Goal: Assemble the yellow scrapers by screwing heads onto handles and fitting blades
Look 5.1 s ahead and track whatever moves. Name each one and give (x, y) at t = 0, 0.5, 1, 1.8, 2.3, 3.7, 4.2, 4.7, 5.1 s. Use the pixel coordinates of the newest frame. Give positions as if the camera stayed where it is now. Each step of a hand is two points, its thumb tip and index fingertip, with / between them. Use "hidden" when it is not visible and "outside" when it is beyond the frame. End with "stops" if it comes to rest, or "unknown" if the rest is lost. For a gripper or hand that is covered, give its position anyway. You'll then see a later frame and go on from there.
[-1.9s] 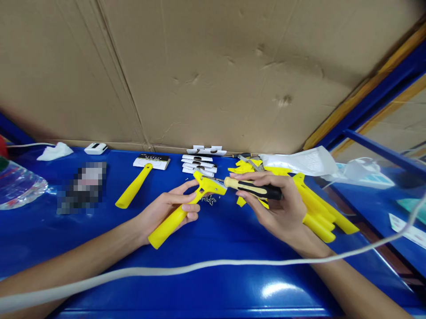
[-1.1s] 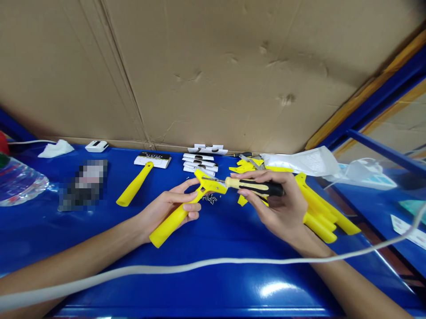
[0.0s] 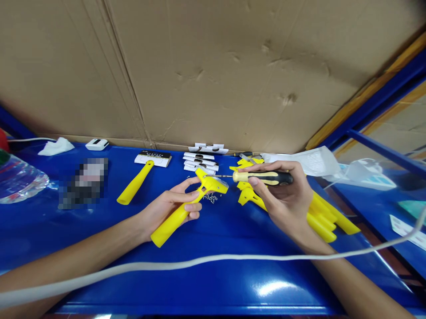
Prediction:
black and cream screwdriver: (258, 178) (258, 178) (260, 179) (261, 183) (264, 188) (260, 180) (256, 183) (253, 177) (258, 179)
left hand: (202, 195)/(206, 178) (204, 196)/(206, 179) (205, 197)/(207, 179) (207, 197)/(209, 181) (209, 201)/(209, 185) (207, 202)/(208, 183) stops
right hand: (250, 179)/(267, 172) (249, 178)/(266, 170) (249, 181)/(269, 171) (248, 187)/(269, 176) (243, 194)/(274, 178) (251, 189)/(274, 167) (246, 187)/(262, 172) (237, 183)/(254, 166) (244, 185)/(266, 167)

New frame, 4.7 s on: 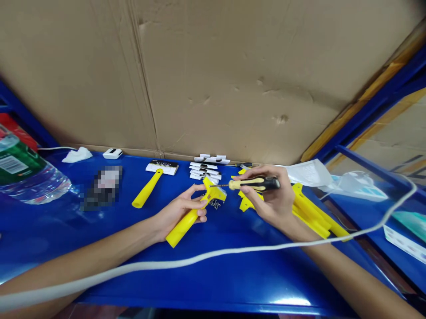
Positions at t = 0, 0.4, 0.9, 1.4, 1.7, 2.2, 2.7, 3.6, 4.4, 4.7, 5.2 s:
black and cream screwdriver: (252, 184) (256, 186) (252, 189) (251, 192) (251, 189) (251, 192) (253, 188) (250, 193) (255, 189) (256, 191) (261, 191)
right hand: (239, 190)/(252, 175) (245, 191)/(262, 176) (243, 195)/(259, 180) (241, 195)/(258, 181) (242, 193)/(257, 179) (241, 195)/(255, 184) (245, 192)/(262, 180) (240, 196)/(255, 185) (244, 192)/(262, 181) (243, 194)/(262, 182) (248, 194)/(266, 183)

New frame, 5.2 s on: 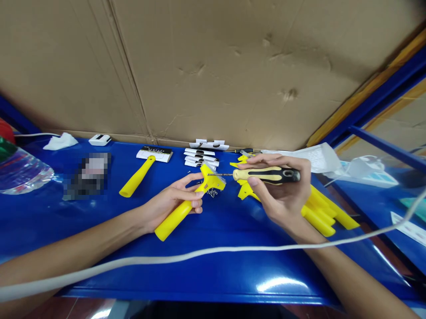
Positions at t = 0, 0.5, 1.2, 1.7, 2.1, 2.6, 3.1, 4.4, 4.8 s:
yellow scraper with metal blade: (188, 202) (188, 201) (189, 202) (188, 202) (189, 202) (187, 196) (180, 181) (177, 181) (175, 183)
black and cream screwdriver: (262, 175) (260, 170) (262, 171) (260, 170) (258, 174) (249, 172) (244, 190) (240, 204) (240, 204)
black and white card blade sleeve: hidden hidden hidden hidden hidden hidden hidden (208, 119) (211, 151)
left hand: (207, 196)/(210, 176) (205, 196)/(208, 175) (207, 196)/(206, 177) (207, 197)/(206, 177) (207, 195)/(204, 178) (202, 186)/(198, 170) (191, 174)/(189, 153) (186, 167)/(187, 161) (184, 165)/(184, 161)
right hand: (247, 180)/(269, 166) (249, 179)/(270, 163) (247, 180)/(270, 165) (247, 179)/(269, 163) (240, 179)/(265, 169) (235, 177)/(250, 170) (238, 183)/(230, 164) (226, 129)/(222, 130) (235, 153)/(229, 153)

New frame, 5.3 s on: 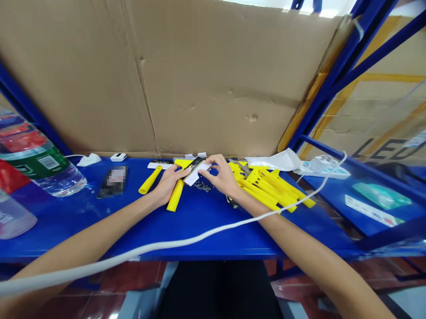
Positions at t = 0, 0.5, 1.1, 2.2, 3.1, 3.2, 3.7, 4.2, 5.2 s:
yellow scraper with metal blade: (178, 187) (178, 189) (178, 174) (170, 158) (192, 183) (193, 186) (202, 186) (198, 188) (202, 167)
black and white card blade sleeve: (196, 170) (197, 170) (201, 160) (184, 185) (191, 167) (192, 166) (198, 164) (195, 164) (195, 153)
left hand: (193, 168)/(190, 165) (190, 163)/(190, 164) (177, 155)/(179, 153) (165, 148)/(161, 139) (188, 164)/(187, 157) (189, 167)/(189, 158) (186, 159)/(193, 160) (190, 164)/(190, 154) (176, 151)/(187, 157)
right hand: (200, 171)/(205, 164) (199, 173)/(207, 162) (204, 168)/(210, 166) (189, 186)/(203, 180) (198, 172)/(210, 171) (200, 170)/(210, 169) (204, 164)/(212, 157) (202, 166)/(208, 158) (199, 174)/(191, 157)

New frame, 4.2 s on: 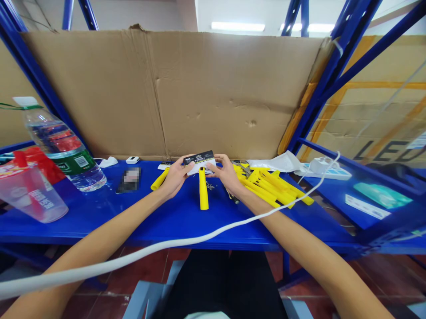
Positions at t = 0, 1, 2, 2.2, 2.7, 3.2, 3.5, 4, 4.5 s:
yellow scraper with metal blade: (202, 183) (206, 165) (204, 165) (203, 166) (200, 166) (201, 169) (198, 168) (194, 177) (180, 174)
black and white card blade sleeve: (200, 162) (200, 153) (194, 153) (193, 152) (190, 159) (192, 157) (188, 154) (186, 154) (176, 158)
left hand: (196, 162)/(196, 154) (184, 151)/(193, 157) (185, 152)/(190, 154) (185, 153)/(190, 161) (182, 148)/(189, 155) (190, 156)/(193, 153) (186, 152)/(186, 150) (184, 150)/(181, 148) (177, 153)/(173, 155)
right hand: (206, 164)/(212, 158) (204, 171)/(197, 156) (203, 174)/(209, 147) (205, 172)/(206, 148) (207, 174)/(194, 159) (203, 178)/(192, 160) (198, 176)/(200, 160) (192, 192)/(191, 185) (185, 203)/(183, 180)

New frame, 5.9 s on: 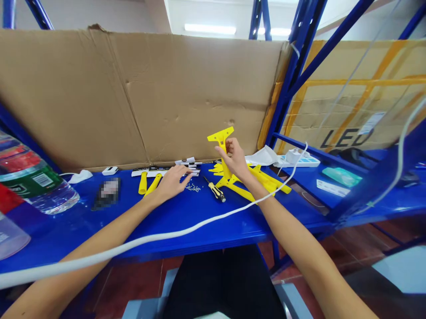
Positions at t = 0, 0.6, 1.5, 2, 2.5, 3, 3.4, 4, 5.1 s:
bare yellow scraper handle: (224, 151) (197, 175) (176, 170) (175, 171) (180, 179) (180, 181) (180, 185) stops
left hand: (193, 176)/(193, 176) (183, 160)/(185, 163) (173, 153)/(174, 149) (170, 154)/(174, 150) (180, 162)/(183, 160) (182, 165)/(184, 163) (186, 169)/(187, 168) stops
right hand: (217, 147)/(224, 147) (188, 174)/(193, 174) (198, 179)/(200, 177) (203, 187)/(203, 187) (203, 174)/(202, 175) (201, 183)/(201, 184) (203, 185)/(202, 184) (208, 176)/(207, 176) (231, 170)/(232, 167)

